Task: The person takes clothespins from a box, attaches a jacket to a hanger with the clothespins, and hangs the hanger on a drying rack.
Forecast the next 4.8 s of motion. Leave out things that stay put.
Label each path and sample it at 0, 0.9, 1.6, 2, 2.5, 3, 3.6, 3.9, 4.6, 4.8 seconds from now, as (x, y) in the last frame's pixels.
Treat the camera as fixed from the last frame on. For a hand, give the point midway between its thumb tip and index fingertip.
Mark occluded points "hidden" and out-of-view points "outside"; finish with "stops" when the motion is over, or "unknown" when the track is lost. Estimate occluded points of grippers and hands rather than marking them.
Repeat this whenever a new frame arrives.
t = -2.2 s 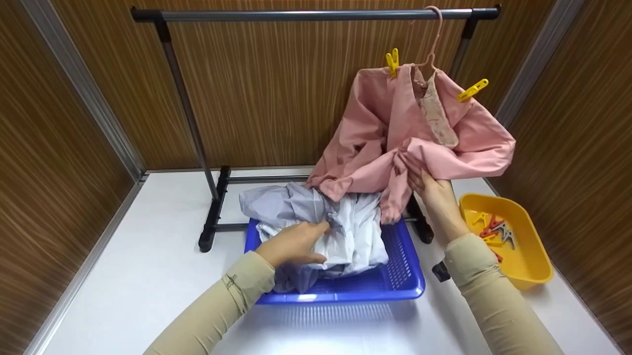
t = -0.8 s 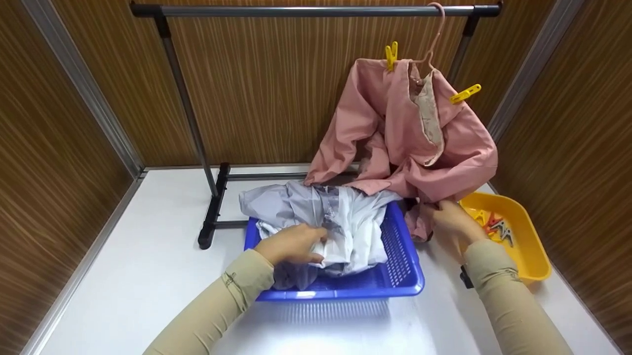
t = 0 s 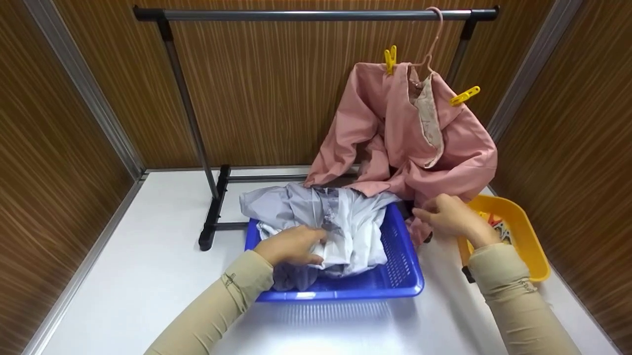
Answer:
left hand: (330, 250) (329, 251) (329, 251) (328, 251) (329, 251) (331, 245) (308, 208) (274, 186) (254, 187) (255, 190)
right hand: (420, 213) (429, 194) (395, 187) (392, 188) (410, 216) (402, 192) (392, 191) (390, 190) stops

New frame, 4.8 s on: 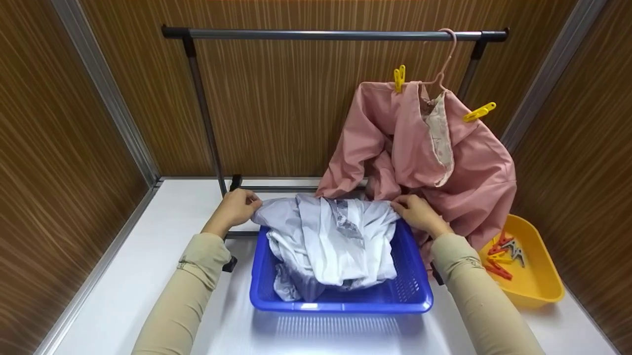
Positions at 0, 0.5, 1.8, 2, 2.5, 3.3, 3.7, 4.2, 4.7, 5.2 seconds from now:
right hand: (395, 204) (391, 203) (380, 202) (380, 201) (382, 203) (386, 206) (385, 206) (391, 210) (393, 203) (398, 192)

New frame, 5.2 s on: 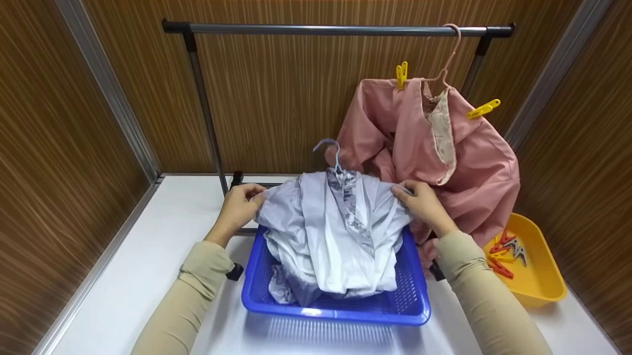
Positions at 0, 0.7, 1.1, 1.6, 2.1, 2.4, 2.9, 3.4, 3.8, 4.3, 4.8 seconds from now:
pale gray-blue jacket on blue hanger: (333, 233) (338, 228) (342, 228) (344, 234) (344, 243) (344, 247) stops
left hand: (271, 192) (270, 193) (266, 196) (261, 201) (263, 212) (270, 216) (276, 220) (269, 216) (267, 219) (267, 226) (262, 225)
right hand: (399, 190) (410, 186) (421, 191) (432, 198) (433, 209) (434, 214) (433, 219) (437, 222) (441, 227) (441, 226) (457, 221)

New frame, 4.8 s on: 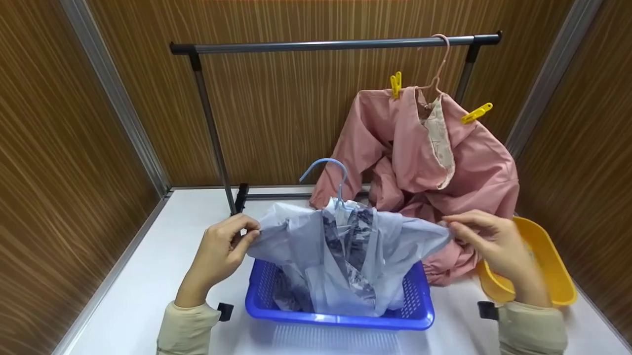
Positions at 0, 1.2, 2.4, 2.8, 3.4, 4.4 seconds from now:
yellow clothespin: (507, 259) (507, 259) (507, 259) (507, 259) (510, 261) (513, 228)
right hand: (456, 223) (547, 233) (520, 264) unknown

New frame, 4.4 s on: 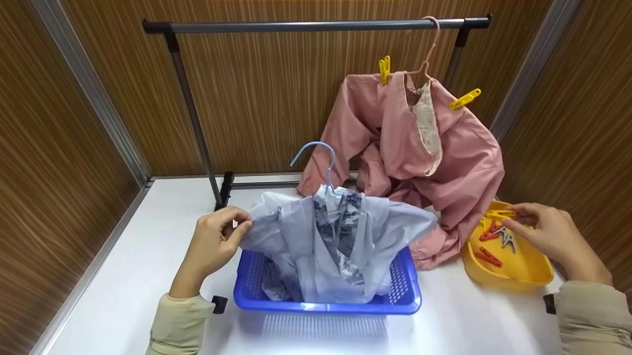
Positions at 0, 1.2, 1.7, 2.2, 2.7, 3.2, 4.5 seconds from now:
yellow clothespin: (500, 214) (430, 203) (407, 204) (405, 205) (404, 207) (401, 204) (405, 209)
right hand: (509, 216) (443, 201) (420, 202) (417, 202) (410, 205) (408, 200) (492, 179)

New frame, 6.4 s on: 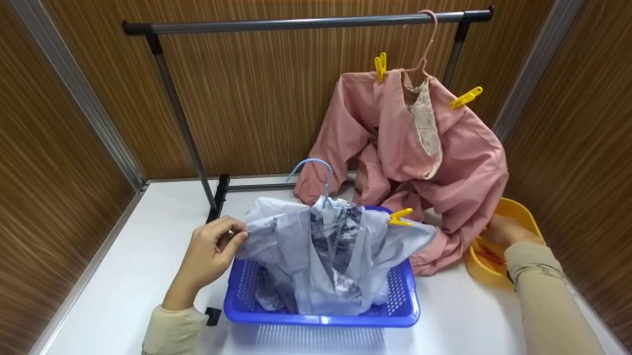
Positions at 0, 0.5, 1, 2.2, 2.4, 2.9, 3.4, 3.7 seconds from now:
yellow clothespin: hidden hidden (488, 229) (515, 204) (522, 196) (527, 186) (514, 178) (507, 178)

